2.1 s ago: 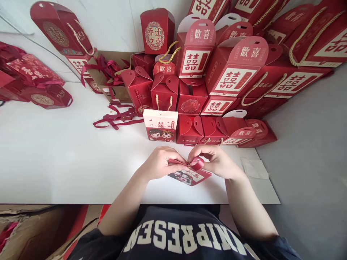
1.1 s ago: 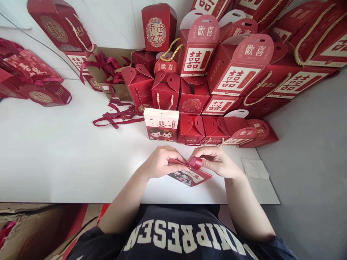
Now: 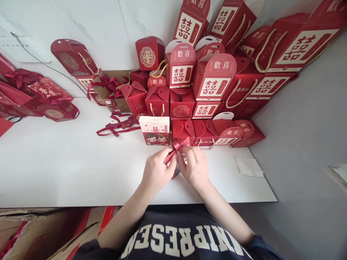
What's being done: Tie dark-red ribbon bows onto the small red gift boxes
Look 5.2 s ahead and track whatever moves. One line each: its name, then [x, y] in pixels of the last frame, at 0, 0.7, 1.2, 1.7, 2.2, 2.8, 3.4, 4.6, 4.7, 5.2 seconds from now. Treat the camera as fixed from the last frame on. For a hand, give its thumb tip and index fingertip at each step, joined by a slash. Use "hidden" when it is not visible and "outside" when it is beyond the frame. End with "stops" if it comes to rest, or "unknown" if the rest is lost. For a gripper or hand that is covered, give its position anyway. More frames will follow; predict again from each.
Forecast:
left hand: [174, 155]/[176, 154] [175, 155]/[177, 153] [176, 156]/[177, 157] [176, 156]/[175, 160] [176, 156]/[177, 158] [179, 157]/[175, 158] [182, 160]/[179, 152] [181, 155]/[181, 149] [182, 155]/[182, 152] [179, 154]/[178, 157]
right hand: [180, 154]/[179, 153] [181, 149]/[182, 144] [182, 148]/[184, 150] [181, 159]/[183, 153] [183, 157]/[184, 154] [183, 155]/[183, 152] [188, 156]/[181, 156] [189, 153]/[187, 151] [187, 155]/[186, 153] [183, 152]/[187, 154]

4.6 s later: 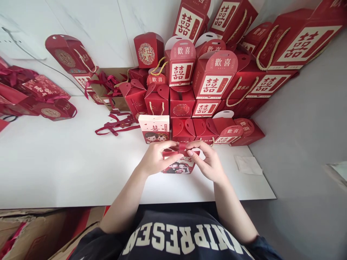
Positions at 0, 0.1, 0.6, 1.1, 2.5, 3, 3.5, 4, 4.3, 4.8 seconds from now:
small red gift box with cartoon couple: [179, 163] [179, 163] [179, 163] [180, 162] [33, 129] [27, 121] stops
bunch of dark-red ribbons: [116, 126] [116, 126] [116, 126] [116, 126] [116, 126] [116, 126] [116, 126] [115, 124] [116, 120] [108, 99]
left hand: [181, 154]/[182, 148] [183, 154]/[183, 151] [179, 153]/[178, 157] [182, 156]/[180, 153] [63, 133]/[41, 133] [117, 126]/[116, 120] [136, 125]/[139, 122] [111, 133]/[105, 127] [112, 131]/[111, 128] [97, 111]/[93, 105]
right hand: [189, 152]/[187, 150] [188, 154]/[186, 152] [184, 151]/[187, 153] [189, 155]/[187, 153] [185, 160]/[182, 162] [184, 159]/[182, 161] [184, 159]/[181, 161] [182, 161]/[180, 162] [179, 161]/[178, 163] [180, 158]/[178, 163]

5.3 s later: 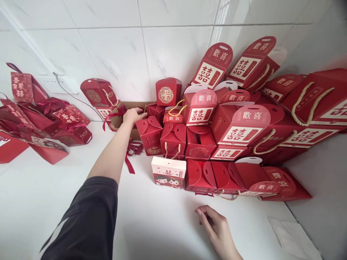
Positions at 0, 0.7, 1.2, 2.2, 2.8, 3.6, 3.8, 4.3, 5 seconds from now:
gold ribbon loop: hidden [180, 159] [217, 206] [214, 215] [205, 189] [206, 196] [204, 195] [203, 191] [201, 205]
left hand: [145, 112]/[143, 112] [162, 166]/[165, 171] [199, 206]/[210, 210] [212, 212]/[213, 211] [199, 194]/[211, 190] [200, 197]/[211, 200] [199, 196]/[208, 195] [196, 193]/[205, 187] [198, 206]/[194, 204]
right hand: [200, 212]/[198, 217] [213, 210]/[212, 196] [226, 218]/[235, 218] [218, 213]/[217, 212] [213, 195]/[207, 194] [211, 203]/[212, 200] [210, 199]/[209, 201] [209, 198]/[208, 198] [205, 200]/[200, 195]

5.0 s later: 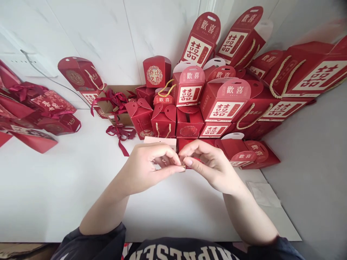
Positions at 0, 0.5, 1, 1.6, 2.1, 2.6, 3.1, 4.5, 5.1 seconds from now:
cream-topped gift box with cartoon couple: [161, 148] [161, 152] [164, 157] [164, 168] [163, 175] [163, 170] [164, 170] [163, 170] [165, 176]
gold ribbon loop: [184, 166] [192, 148] [180, 165] hidden hidden hidden hidden [168, 163] hidden
left hand: [181, 168]/[178, 167] [159, 149]/[159, 136] [157, 156]/[158, 151] [165, 172]/[166, 170] [152, 166]/[167, 161] [158, 154]/[169, 155] [160, 152]/[158, 158] [164, 162]/[160, 166] [169, 171]/[162, 170]
right hand: [187, 161]/[183, 159] [194, 151]/[192, 148] [186, 163]/[181, 166] [178, 191]/[176, 198] [183, 198]/[181, 211] [174, 174]/[169, 180] [174, 162]/[170, 164] [168, 166]/[170, 165] [171, 170]/[162, 171]

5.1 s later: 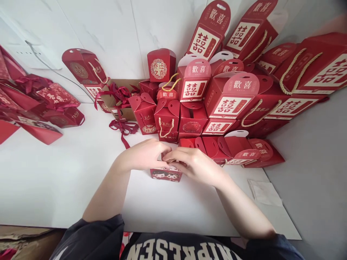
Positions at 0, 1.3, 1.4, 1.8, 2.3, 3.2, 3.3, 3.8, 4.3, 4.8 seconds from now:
cream-topped gift box with cartoon couple: [166, 170] [162, 170] [162, 170] [161, 170] [162, 170] [161, 172] [162, 172] [162, 173] [158, 170] [155, 157]
gold ribbon loop: hidden [156, 156] [155, 156] [152, 157] [155, 155] [157, 158] [156, 158] [155, 162] [157, 145] [153, 134]
left hand: [171, 166]/[163, 164] [161, 167]/[155, 161] [162, 167]/[154, 161] [161, 166]/[150, 159] [162, 167]/[150, 160] [163, 169]/[151, 161] [163, 168]/[150, 162] [162, 170]/[152, 164] [161, 155]/[156, 140] [153, 144]/[155, 145]
right hand: [172, 164]/[164, 165] [163, 157]/[159, 158] [164, 157]/[159, 158] [163, 156]/[159, 159] [162, 160]/[160, 159] [163, 162]/[162, 162] [163, 162]/[162, 162] [162, 163]/[162, 164] [163, 154]/[163, 155] [158, 144]/[156, 146]

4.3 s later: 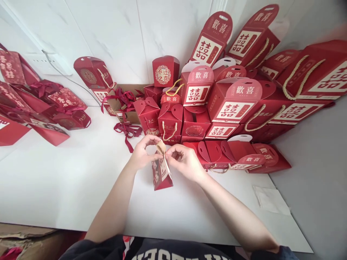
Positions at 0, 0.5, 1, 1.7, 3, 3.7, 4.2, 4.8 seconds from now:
cream-topped gift box with cartoon couple: [162, 172] [159, 159] [163, 161] stops
gold ribbon loop: [161, 147] [157, 136] [162, 142] stops
left hand: [165, 157]/[160, 142] [157, 146]/[159, 147] [161, 152]/[163, 152] [160, 151]/[162, 151] [162, 152]/[163, 154] stops
right hand: [166, 156]/[167, 158] [162, 147]/[160, 148] [163, 147]/[164, 151] [165, 153]/[166, 150] [163, 146]/[167, 148] [166, 149]/[167, 145] [169, 151]/[169, 150] [169, 150]/[168, 149]

